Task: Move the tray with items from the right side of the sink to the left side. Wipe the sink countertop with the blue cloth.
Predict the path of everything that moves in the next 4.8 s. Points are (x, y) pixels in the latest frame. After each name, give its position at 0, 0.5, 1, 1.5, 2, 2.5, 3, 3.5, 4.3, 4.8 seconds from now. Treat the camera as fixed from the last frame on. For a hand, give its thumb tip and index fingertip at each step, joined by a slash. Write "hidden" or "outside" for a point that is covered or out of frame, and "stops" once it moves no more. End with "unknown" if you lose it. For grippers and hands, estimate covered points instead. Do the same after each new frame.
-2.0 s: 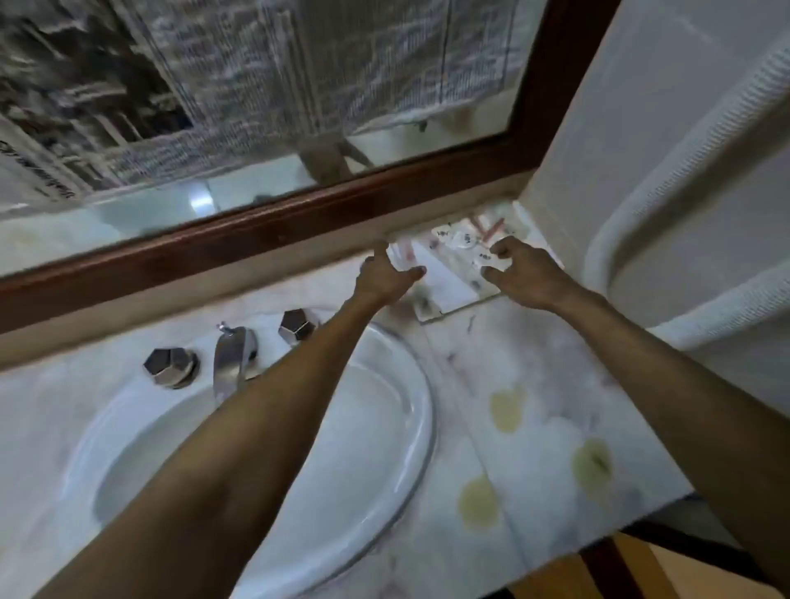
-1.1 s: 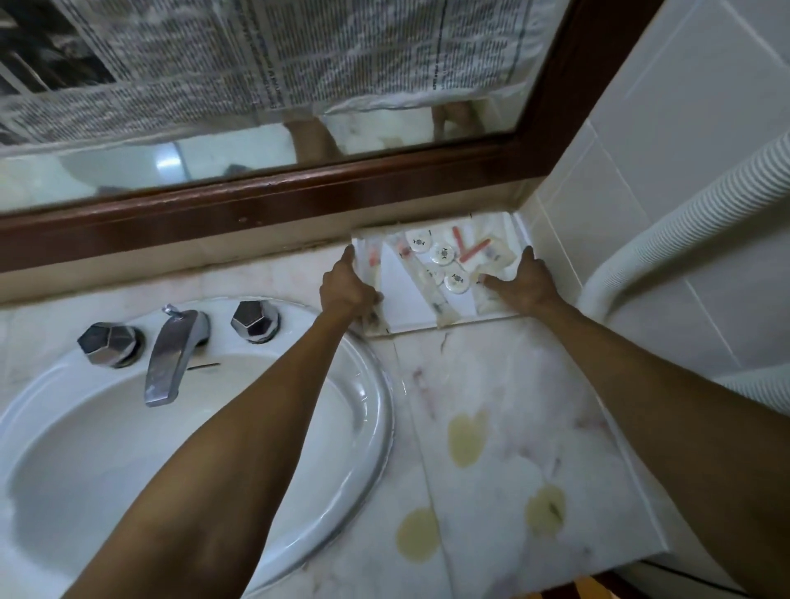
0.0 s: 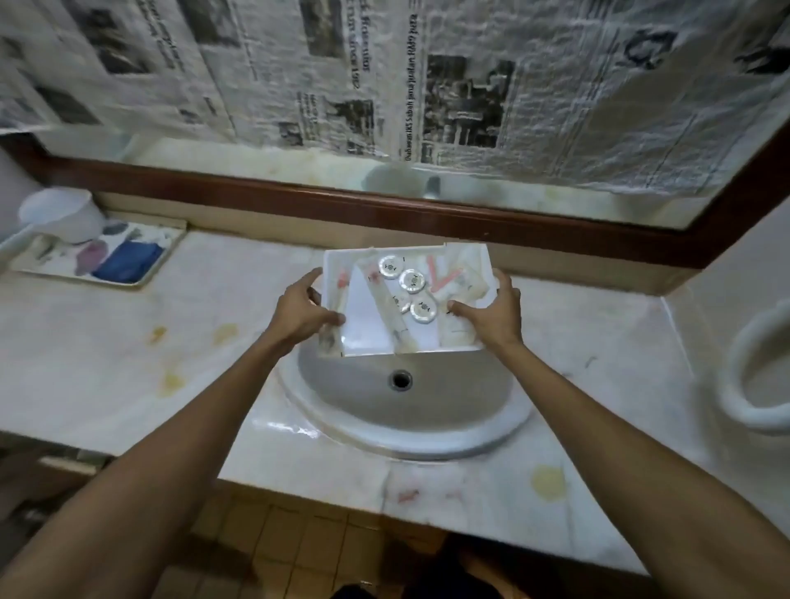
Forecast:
white tray of toiletries: (409, 299) (212, 333) (109, 310) (12, 341) outside outside outside outside outside outside
blue cloth: (127, 262) (127, 262) (127, 262) (127, 262) (127, 262) (127, 262) (127, 262) (127, 262) (134, 262) (149, 225)
left hand: (342, 320)/(323, 270) (129, 374)/(99, 319) (28, 359)/outside outside outside outside outside outside (118, 251)/(117, 245) (141, 209)/(153, 200)
right hand: (448, 306)/(491, 271) (254, 330)/(296, 282) (136, 296)/(173, 252) (26, 313)/(61, 282) outside/(32, 288) (4, 340)/(13, 295) (29, 305)/(33, 273) (33, 294)/(48, 272) (181, 268)/(200, 260) (214, 269)/(238, 261)

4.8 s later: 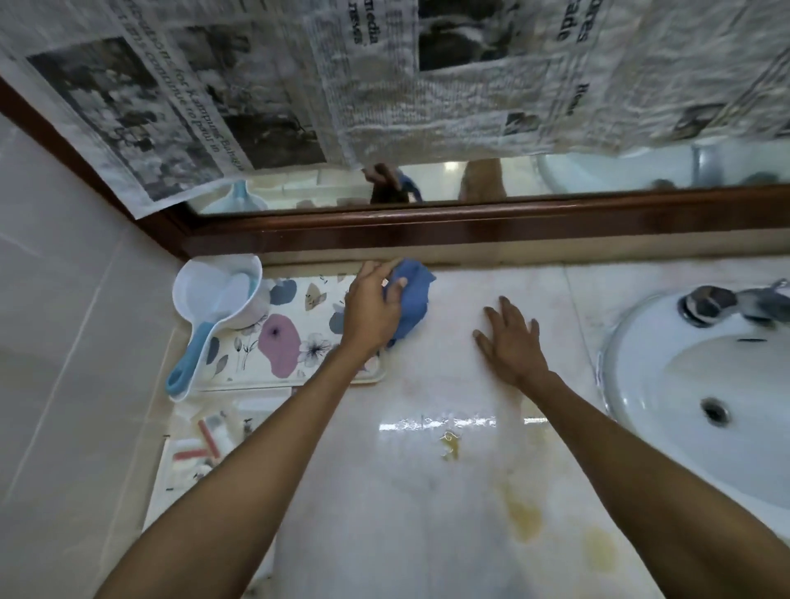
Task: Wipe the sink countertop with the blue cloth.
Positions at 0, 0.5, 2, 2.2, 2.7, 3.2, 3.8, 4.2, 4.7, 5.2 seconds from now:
blue cloth: (406, 298) (476, 334) (470, 324) (502, 348) (499, 360) (531, 372) (482, 342) (452, 466) (402, 503) (389, 514)
left hand: (396, 279)/(399, 259) (479, 325)/(461, 301) (495, 329)/(489, 302) (533, 350)/(525, 328) (534, 371)/(520, 338) (571, 391)/(556, 356) (498, 354)/(506, 330) (482, 488)/(483, 445) (428, 521)/(426, 478) (417, 533)/(412, 489)
right hand: (480, 332)/(492, 310) (589, 339)/(597, 324) (626, 328)/(617, 307) (622, 333)/(612, 314) (635, 366)/(622, 344) (635, 371)/(625, 348) (606, 375)/(611, 358) (521, 401)/(520, 370) (502, 411)/(509, 384) (456, 417)/(454, 390)

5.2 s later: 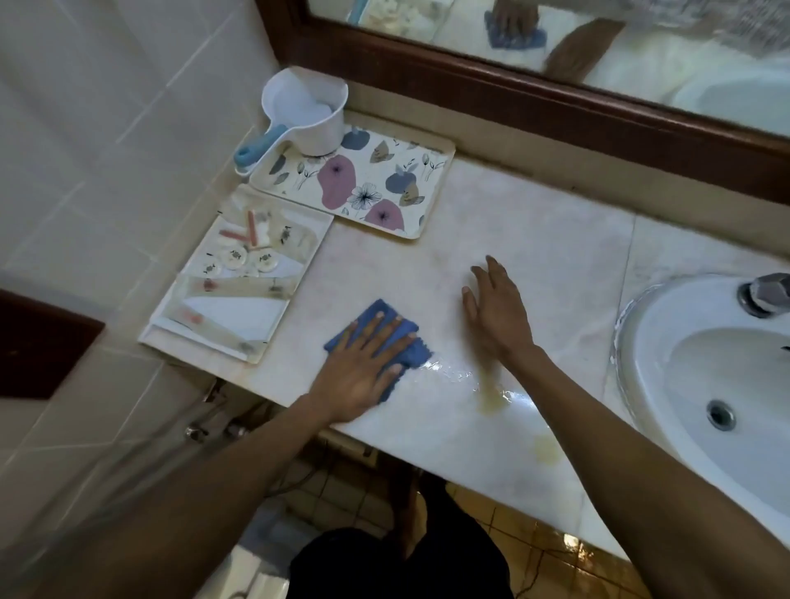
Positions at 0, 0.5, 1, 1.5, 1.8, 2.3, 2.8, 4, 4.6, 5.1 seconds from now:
blue cloth: (378, 345) (312, 368) (384, 347) (493, 361) (444, 351) (433, 395) (507, 455) (591, 462) (628, 475) (725, 564)
left hand: (396, 364)/(406, 332) (334, 381)/(336, 346) (410, 363)/(404, 327) (515, 375)/(520, 344) (464, 368)/(467, 332) (454, 409)/(455, 370) (522, 477)/(537, 439) (601, 496)/(625, 464) (659, 505)/(661, 457) (763, 598)/(753, 540)
right hand: (470, 290)/(477, 271) (402, 310)/(420, 283) (452, 297)/(459, 279) (649, 372)/(665, 358) (672, 405)/(671, 401) (675, 408)/(670, 405) (688, 426)/(666, 419) (756, 481)/(742, 506) (766, 484)/(739, 489) outside

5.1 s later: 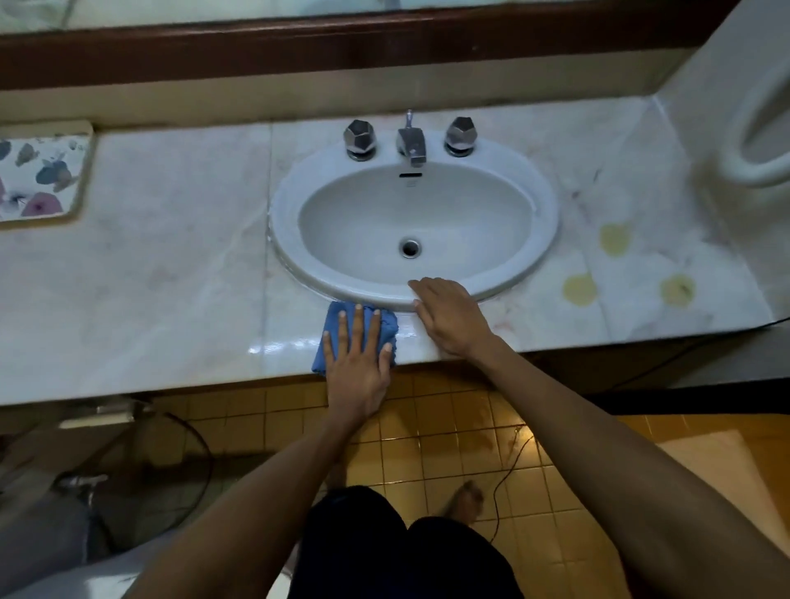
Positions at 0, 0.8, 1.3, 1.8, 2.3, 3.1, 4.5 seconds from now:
blue cloth: (355, 337) (570, 278) (596, 291) (631, 302) (698, 291) (698, 258) (610, 207)
left hand: (385, 346)/(371, 312) (592, 276)/(587, 256) (620, 316)/(617, 284) (655, 323)/(649, 290) (723, 311)/(718, 281) (726, 276)/(717, 248) (636, 214)/(621, 189)
right hand: (419, 301)/(415, 286) (702, 318)/(703, 305) (716, 305)/(725, 291) (735, 313)/(745, 289) (746, 329)/(759, 299) (768, 341)/(781, 305) (699, 271)/(716, 255)

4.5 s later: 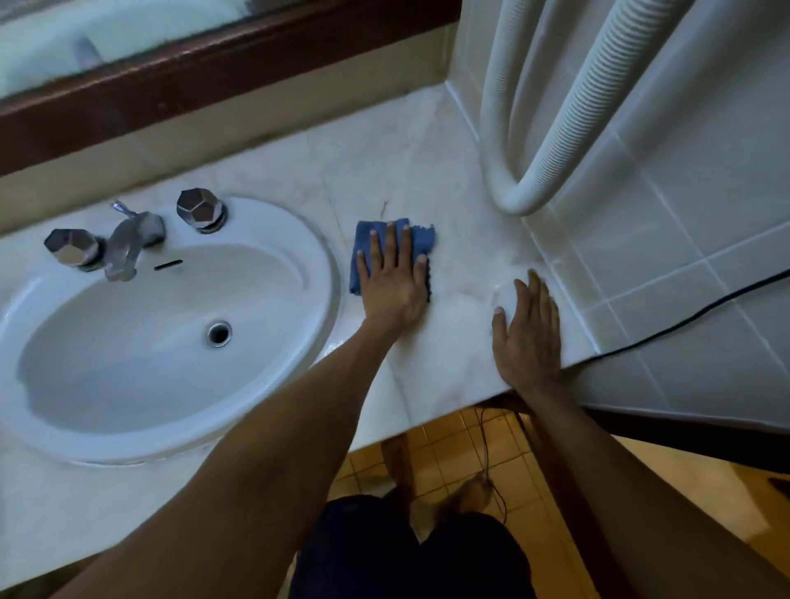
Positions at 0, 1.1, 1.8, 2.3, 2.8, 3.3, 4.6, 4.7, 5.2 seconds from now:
blue cloth: (391, 254) (433, 276) (340, 184) (354, 128) (363, 127) (419, 122) (389, 253) (402, 286) (305, 421)
left hand: (419, 258)/(402, 227) (450, 294)/(460, 260) (361, 184)/(343, 159) (379, 123)/(358, 106) (380, 133)/(380, 107) (429, 133)/(445, 111) (425, 265)/(406, 232) (438, 302)/(422, 265) (338, 435)/(323, 393)
right hand: (502, 312)/(521, 284) (524, 303)/(532, 283) (430, 199)/(444, 182) (419, 180)/(433, 161) (421, 182)/(435, 162) (424, 185)/(435, 165) (481, 285)/(487, 253) (482, 290)/(489, 259) (374, 311)/(375, 285)

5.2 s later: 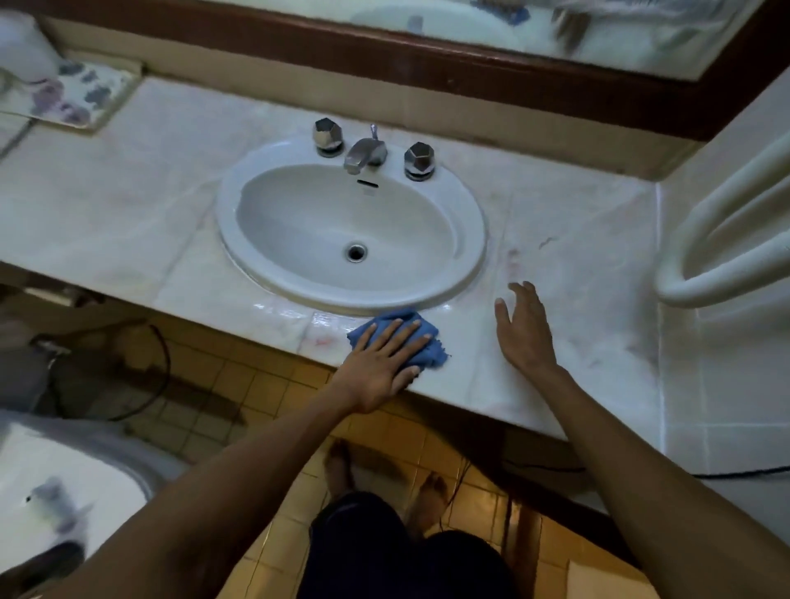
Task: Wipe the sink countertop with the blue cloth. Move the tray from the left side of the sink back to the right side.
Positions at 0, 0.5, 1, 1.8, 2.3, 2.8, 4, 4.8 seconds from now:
white tray of toiletries: (10, 133) (10, 133) (10, 133) (10, 133) (10, 133) (10, 133) (10, 133) outside
blue cloth: (399, 341) (220, 294) (142, 268) (187, 245) (99, 250) (119, 199) (165, 148) (165, 148)
left hand: (414, 368)/(424, 332) (230, 302)/(226, 273) (149, 264)/(141, 239) (192, 247)/(198, 223) (103, 242)/(99, 220) (115, 191)/(115, 172) outside outside
right hand: (502, 302)/(511, 286) (313, 278)/(318, 273) (242, 257)/(257, 256) (208, 191)/(214, 181) (173, 186)/(202, 167) (170, 163)/(195, 147) (32, 88)/(39, 90) outside

